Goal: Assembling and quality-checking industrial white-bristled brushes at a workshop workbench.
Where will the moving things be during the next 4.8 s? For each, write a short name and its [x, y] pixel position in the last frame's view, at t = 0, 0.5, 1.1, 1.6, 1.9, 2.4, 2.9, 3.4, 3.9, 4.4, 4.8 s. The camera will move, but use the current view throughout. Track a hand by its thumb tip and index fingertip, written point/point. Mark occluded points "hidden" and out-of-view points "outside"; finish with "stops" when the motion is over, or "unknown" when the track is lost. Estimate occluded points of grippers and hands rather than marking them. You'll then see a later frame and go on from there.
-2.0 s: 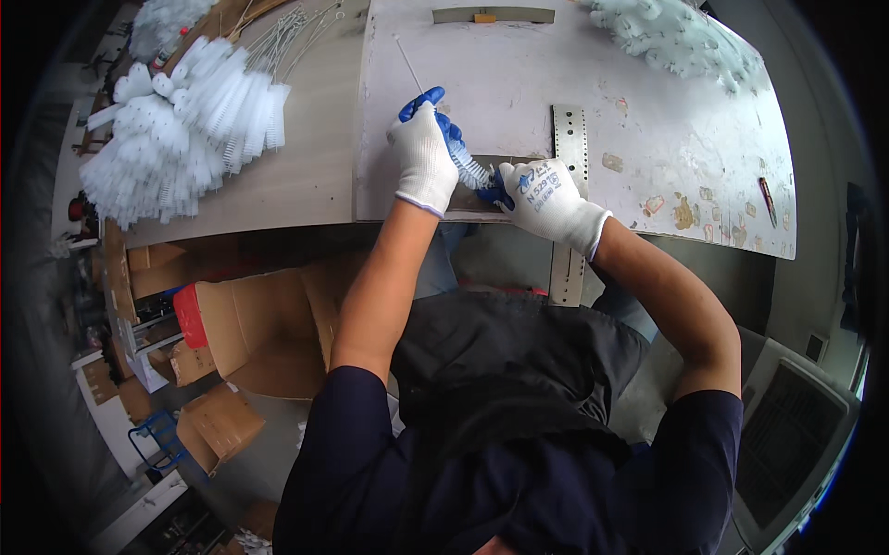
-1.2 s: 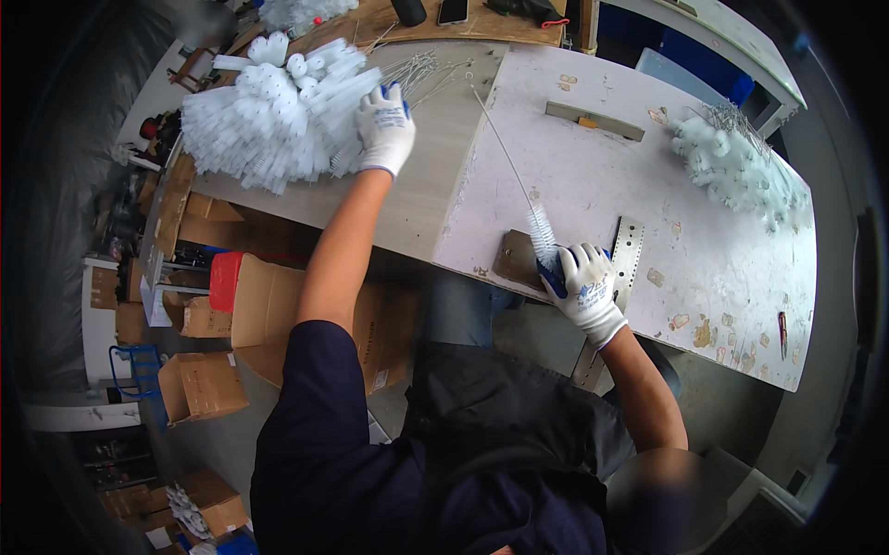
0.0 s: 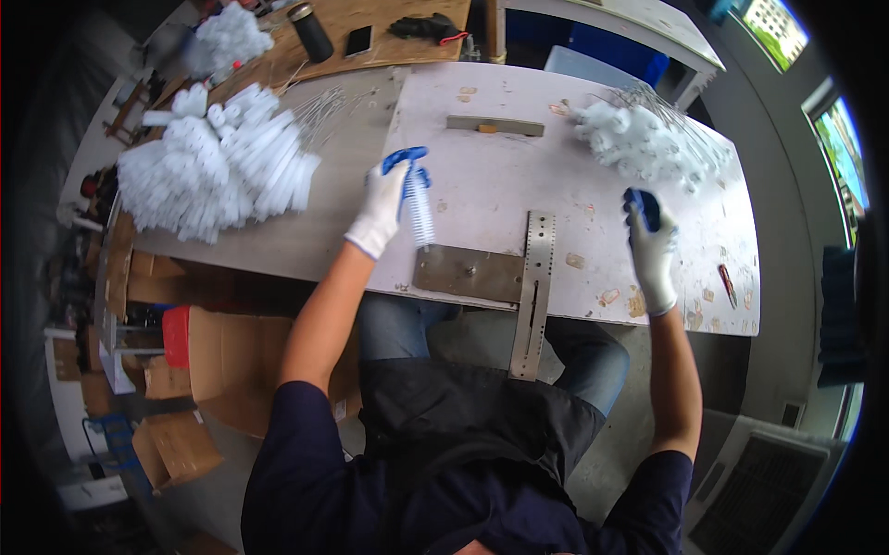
white-bristled wire brush: [418, 205] [472, 205] [473, 215] [474, 220] [476, 210] [483, 210] [490, 212] [447, 276] [480, 335] [452, 297] [430, 291]
left hand: [409, 163]/[423, 156] [467, 171]/[488, 167] [480, 180]/[484, 185] [478, 190]/[490, 192] [477, 193]/[492, 193] [489, 197]/[501, 197] [497, 201]/[508, 200] [436, 265]/[444, 263] [481, 313]/[484, 331] [431, 305]/[435, 317] [413, 319]/[426, 311]
right hand: [630, 204]/[631, 197] [474, 240]/[488, 240] [479, 250]/[491, 251] [484, 257]/[497, 247] [496, 285]/[471, 250] [485, 270]/[480, 258] [483, 271]/[478, 261] [485, 289]/[485, 287] [470, 272]/[484, 278] [482, 293]/[493, 271] [477, 294]/[489, 276]

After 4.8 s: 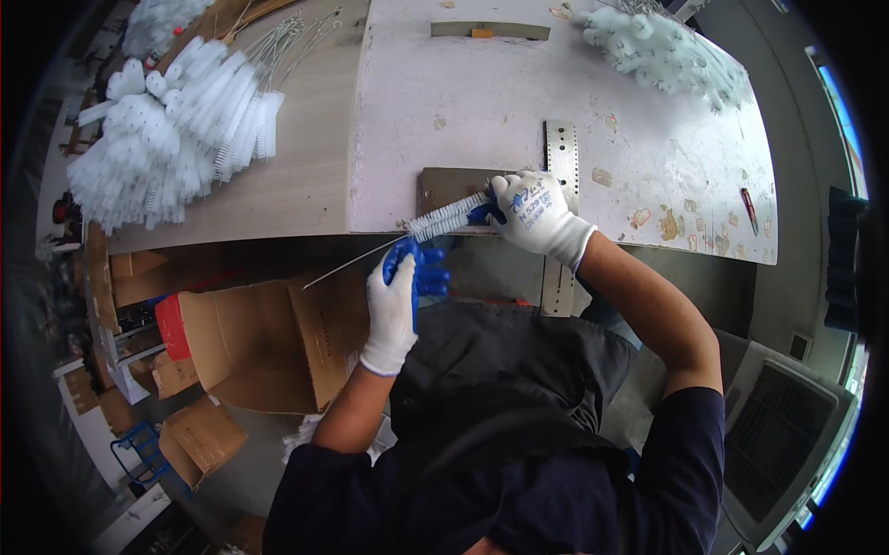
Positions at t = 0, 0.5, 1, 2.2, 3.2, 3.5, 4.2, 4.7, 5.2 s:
white-bristled wire brush: [436, 222] [455, 172] [478, 157] [466, 140] hidden hidden hidden hidden hidden
white-bristled wire brush: hidden hidden hidden [295, 141] [411, 162] [466, 132] [479, 128] [485, 138] [492, 124]
left hand: [422, 258]/[435, 246] [428, 111]/[438, 100] [478, 95]/[480, 97] [307, 80]/[307, 85] [414, 112]/[425, 104] [459, 86]/[474, 79] [477, 83]/[491, 77] [491, 84]/[503, 79] [497, 97]/[505, 90]
right hand: [491, 219]/[503, 197] [491, 215]/[505, 202] [478, 200]/[498, 193] [486, 193]/[498, 173] [633, 132]/[628, 130] [472, 173]/[488, 175] [491, 148]/[494, 143] [521, 173]/[517, 144] [496, 190]/[486, 180]

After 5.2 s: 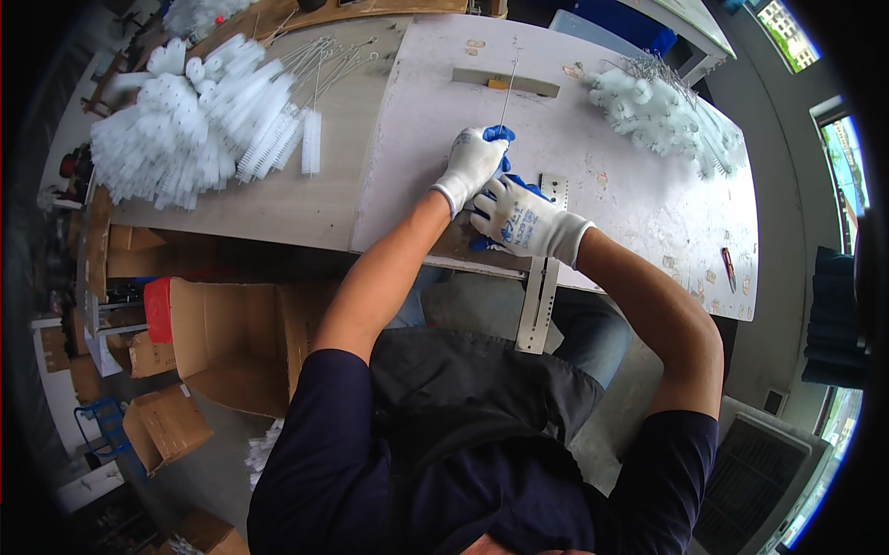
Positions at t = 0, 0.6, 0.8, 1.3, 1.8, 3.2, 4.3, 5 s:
white-bristled wire brush: [496, 169] [464, 216] [474, 274] [466, 289] [454, 255] [477, 195] [472, 179] [710, 126]
white-bristled wire brush: [311, 136] [311, 136] [311, 136] [311, 136] [311, 136] [311, 136] [360, 171] [399, 176]
left hand: [505, 144]/[513, 139] [467, 155]/[476, 143] [469, 278]/[479, 276] [467, 272]/[472, 291] [434, 261]/[429, 279] [483, 144]/[484, 148] [379, 132]/[386, 129] [406, 140]/[399, 124]
right hand: [490, 230]/[483, 220] [487, 243]/[491, 236] [494, 249]/[495, 244] [467, 237]/[489, 244] [488, 258]/[502, 236] [472, 237]/[491, 230] [480, 231]/[494, 216] [700, 156]/[692, 162]

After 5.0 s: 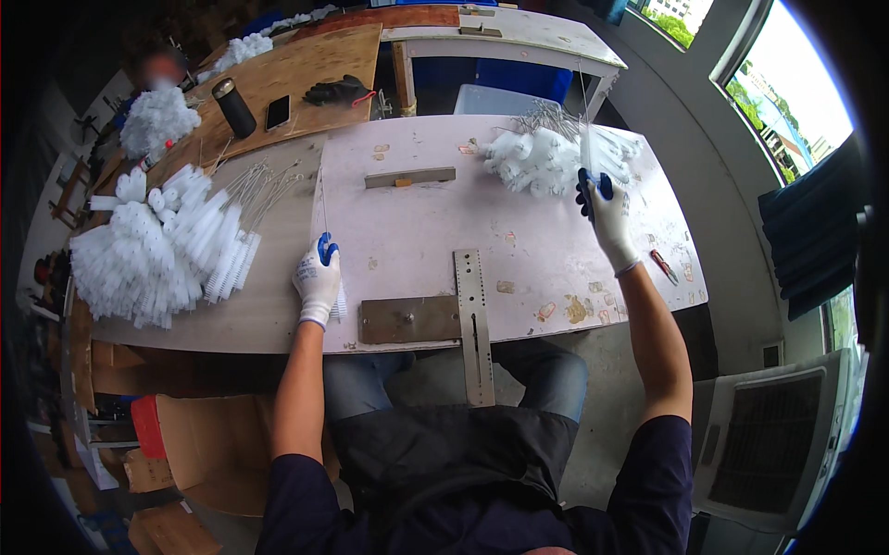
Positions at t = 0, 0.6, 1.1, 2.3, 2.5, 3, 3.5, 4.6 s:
white-bristled wire brush: [335, 284] [381, 275] [391, 264] [401, 271] [399, 262] [401, 262] [405, 263] [410, 274]
left hand: [336, 252]/[328, 239] [371, 237]/[378, 225] [385, 230]/[386, 218] [412, 239]/[418, 234] [410, 235]/[416, 229] [414, 238]/[421, 232] [415, 240]/[420, 239] [429, 236]/[436, 234]
right hand: [586, 181]/[582, 189] [447, 281]/[444, 280] [409, 284]/[417, 283] [430, 329]/[412, 308] [427, 312]/[411, 300] [425, 311]/[417, 296] [421, 318]/[417, 299] [428, 319]/[431, 306]

